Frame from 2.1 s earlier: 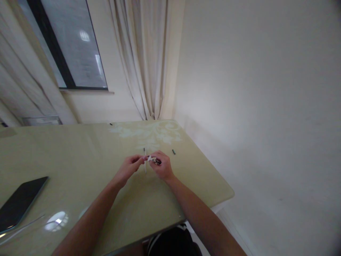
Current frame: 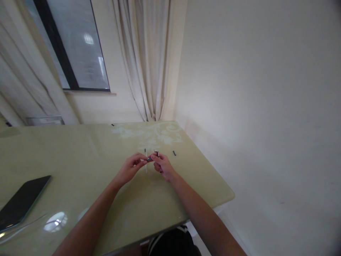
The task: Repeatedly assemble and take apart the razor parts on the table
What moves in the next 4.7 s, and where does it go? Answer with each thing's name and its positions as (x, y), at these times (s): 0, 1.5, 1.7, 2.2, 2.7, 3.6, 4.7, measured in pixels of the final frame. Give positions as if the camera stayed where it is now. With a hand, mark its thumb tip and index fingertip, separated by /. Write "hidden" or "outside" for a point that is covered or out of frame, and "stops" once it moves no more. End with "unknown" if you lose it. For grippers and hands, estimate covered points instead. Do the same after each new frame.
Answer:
right hand: (152, 156)/(151, 158) (147, 163)/(151, 156) (147, 164)/(151, 158) (150, 158)/(152, 161) (149, 160)/(151, 163) (150, 159)/(146, 163) (151, 160)/(147, 164)

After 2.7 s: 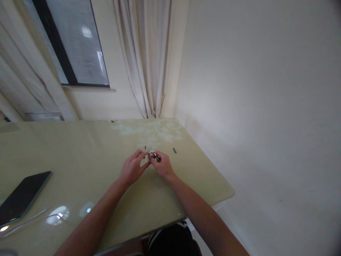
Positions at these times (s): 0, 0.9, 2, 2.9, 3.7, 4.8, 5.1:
left hand: (150, 161)/(151, 154) (145, 158)/(147, 150) (144, 159)/(146, 151) (146, 162)/(146, 152) stops
right hand: (150, 157)/(151, 160) (150, 157)/(146, 160) (151, 158)/(147, 161) (149, 158)/(145, 162) (148, 160)/(143, 165) (148, 160)/(146, 166) (148, 160)/(146, 167)

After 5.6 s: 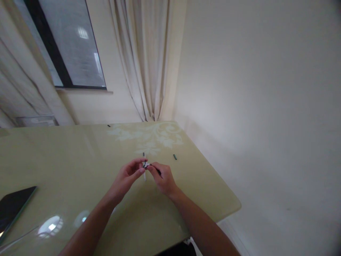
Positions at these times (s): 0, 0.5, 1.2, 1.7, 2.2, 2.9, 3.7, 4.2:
black and silver razor handle: (155, 169) (167, 154) (182, 152) (183, 155) (184, 158) stops
razor blade cartridge: (144, 165) (158, 149) (178, 148) stops
razor blade cartridge: (175, 157) (175, 157) (175, 157) (174, 156) (173, 156) (147, 168) (148, 172) (149, 176)
white toothbrush with dark bristles: (144, 167) (144, 167) (145, 164) (162, 149) (159, 153) (155, 160) (153, 160) (150, 162)
left hand: (145, 168)/(146, 160) (146, 164)/(144, 166) (143, 174)/(140, 181) (158, 162)/(155, 168) (174, 159)/(172, 156) (147, 173)/(147, 165) (148, 177)/(145, 173) (150, 180)/(151, 169)
right hand: (148, 167)/(145, 172) (161, 152)/(161, 153) (178, 152)/(179, 154) unknown

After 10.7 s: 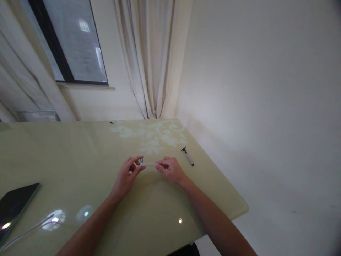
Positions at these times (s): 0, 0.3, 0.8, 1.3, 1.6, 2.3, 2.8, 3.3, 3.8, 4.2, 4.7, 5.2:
razor blade cartridge: (141, 161) (141, 161) (143, 162) (143, 164) (144, 163) (143, 162) (148, 162) (176, 155) (176, 157) (176, 158) (156, 159) (131, 160)
white toothbrush with dark bristles: (154, 166) (154, 164) (157, 161) (156, 161) (156, 160) (156, 160) (181, 145) (192, 149) (196, 152) (196, 152) (199, 157) (199, 157)
left hand: (144, 165)/(143, 158) (144, 165)/(143, 157) (144, 165)/(144, 158) (145, 166)/(145, 158) (145, 167)/(145, 158) (143, 166)/(143, 157) (148, 164)/(146, 157) (177, 158)/(175, 153) (177, 160)/(175, 155) (178, 161)/(175, 156) (177, 159)/(174, 156) (133, 161)/(132, 157)
right hand: (157, 163)/(156, 165) (158, 163)/(156, 165) (158, 162)/(158, 165) (159, 162)/(157, 163) (159, 161)/(157, 161) (157, 161)/(156, 162) (181, 145)/(178, 149) (192, 150)/(190, 151) (197, 154)/(195, 154) (196, 152)/(196, 151) (177, 150)/(176, 154) (185, 155)/(184, 152)

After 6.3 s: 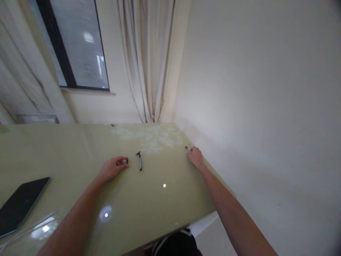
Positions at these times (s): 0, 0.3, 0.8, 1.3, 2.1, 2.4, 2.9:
black and silver razor handle: (140, 162) (140, 162) (140, 162) (143, 157) (161, 171) (158, 168) (170, 156)
razor blade cartridge: (138, 153) (138, 153) (138, 153) (143, 147) (152, 167) (151, 166) (148, 161)
white toothbrush with dark bristles: (192, 153) (162, 154) (152, 159) stops
left hand: (129, 164)/(128, 160) (128, 164)/(126, 161) (126, 156)/(126, 162) (144, 164)/(140, 172) (154, 171)/(154, 162) (153, 171)/(153, 163) (151, 166)/(150, 158)
right hand: (190, 153)/(188, 151) (163, 157)/(161, 155) (157, 158)/(161, 158) (157, 158)/(156, 165) (156, 165)/(158, 178) (156, 165)/(162, 175) (170, 147)/(166, 159)

